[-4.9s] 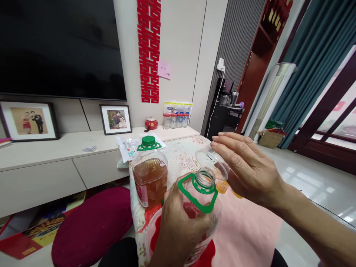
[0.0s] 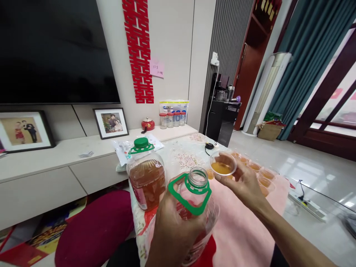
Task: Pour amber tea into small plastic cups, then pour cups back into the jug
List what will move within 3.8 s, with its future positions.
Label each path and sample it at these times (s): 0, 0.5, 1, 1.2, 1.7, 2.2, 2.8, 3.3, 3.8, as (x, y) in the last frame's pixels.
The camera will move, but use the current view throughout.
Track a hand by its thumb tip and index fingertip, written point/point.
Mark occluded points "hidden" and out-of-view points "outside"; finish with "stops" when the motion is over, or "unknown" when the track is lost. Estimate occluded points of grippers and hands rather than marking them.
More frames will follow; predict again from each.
small clear plastic cup: (223, 165) (214, 156) (211, 156) (211, 156) (210, 157) (209, 158) (208, 159) (205, 163) (201, 163)
left hand: (204, 201)/(189, 182) (201, 199)/(195, 178) (199, 201)/(194, 178) (201, 201)/(195, 176) (200, 201)/(195, 178) (200, 198)/(194, 177) (199, 199)/(193, 177) (201, 200)/(196, 179) (199, 201)/(194, 177)
right hand: (215, 174)/(218, 155) (208, 165)/(208, 144) (210, 163)/(205, 144) (214, 162)/(205, 144) (217, 161)/(206, 145) (214, 160)/(206, 142) (216, 158)/(205, 142) (212, 156)/(201, 145) (211, 165)/(195, 151)

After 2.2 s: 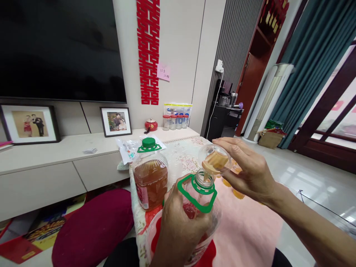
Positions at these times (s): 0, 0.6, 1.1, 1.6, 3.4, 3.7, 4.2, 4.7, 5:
open clear plastic jug with green handle: (199, 213) (198, 213) (198, 213) (199, 214) (194, 212) (191, 212) (196, 210) (198, 207) (197, 210)
small clear plastic cup: (215, 160) (214, 161) (211, 164) (209, 164) hidden hidden hidden hidden hidden
left hand: (204, 200)/(198, 179) (203, 200)/(197, 179) (205, 202)/(201, 180) (204, 203)/(198, 178) (211, 199)/(200, 178) (206, 196)/(196, 176) (212, 204)/(203, 181) (209, 195)/(197, 190) (206, 201)/(197, 200)
right hand: (220, 163)/(213, 145) (222, 161)/(213, 145) (218, 159)/(209, 148) (218, 166)/(204, 153) (180, 162)/(185, 148) (181, 164)/(185, 152) (176, 165)/(178, 155) (205, 183)/(206, 182) (212, 179)/(216, 176)

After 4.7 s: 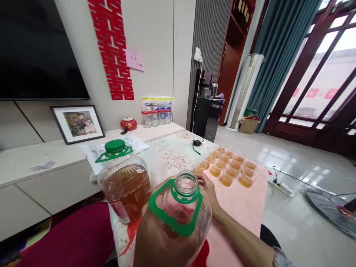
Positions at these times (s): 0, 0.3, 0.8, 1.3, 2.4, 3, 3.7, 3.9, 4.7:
small clear plastic cup: (198, 172) (198, 172) (200, 169) (206, 170) (204, 158) (201, 161) (199, 162) (198, 163) (192, 169)
left hand: (196, 200)/(182, 195) (192, 205)/(183, 206) (187, 208)/(178, 214) (186, 205)/(173, 191) (193, 208)/(177, 182) (193, 207)/(179, 181) (192, 205)/(180, 180) (193, 204)/(181, 180) (191, 206)/(180, 180)
right hand: (193, 179)/(195, 177) (200, 173)/(204, 169) (196, 167)/(198, 164) (202, 167)/(202, 164) (203, 168)/(197, 145) (210, 162)/(197, 145) (209, 162)/(196, 146) (209, 160)/(194, 145) (210, 153)/(191, 147)

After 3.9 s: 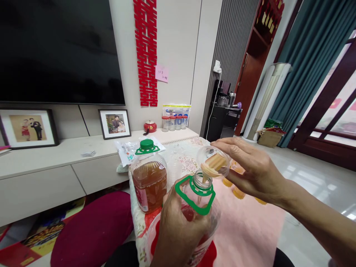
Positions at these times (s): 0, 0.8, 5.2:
left hand: (205, 201)/(195, 180) (203, 203)/(195, 179) (196, 197)/(187, 191)
right hand: (223, 163)/(211, 149) (224, 157)/(208, 150) (236, 190)/(239, 184)

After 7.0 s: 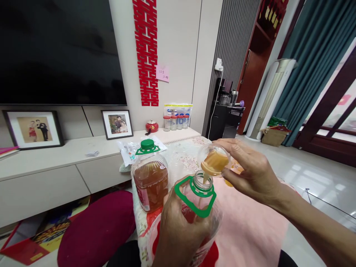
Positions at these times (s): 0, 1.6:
small clear plastic cup: (215, 161) (208, 165)
right hand: (223, 163)/(213, 148) (220, 162)/(204, 151)

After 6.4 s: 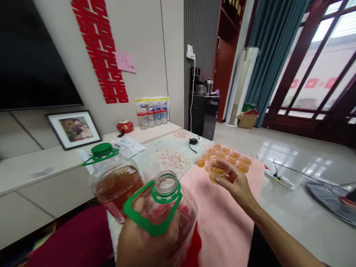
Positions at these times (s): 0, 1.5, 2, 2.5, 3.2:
small clear plastic cup: (218, 171) (182, 158) (179, 159) (175, 160) (173, 164)
right hand: (214, 175)/(216, 161) (191, 161)/(178, 146) (188, 161)/(173, 144) (185, 161)/(169, 145) (183, 160)/(167, 147)

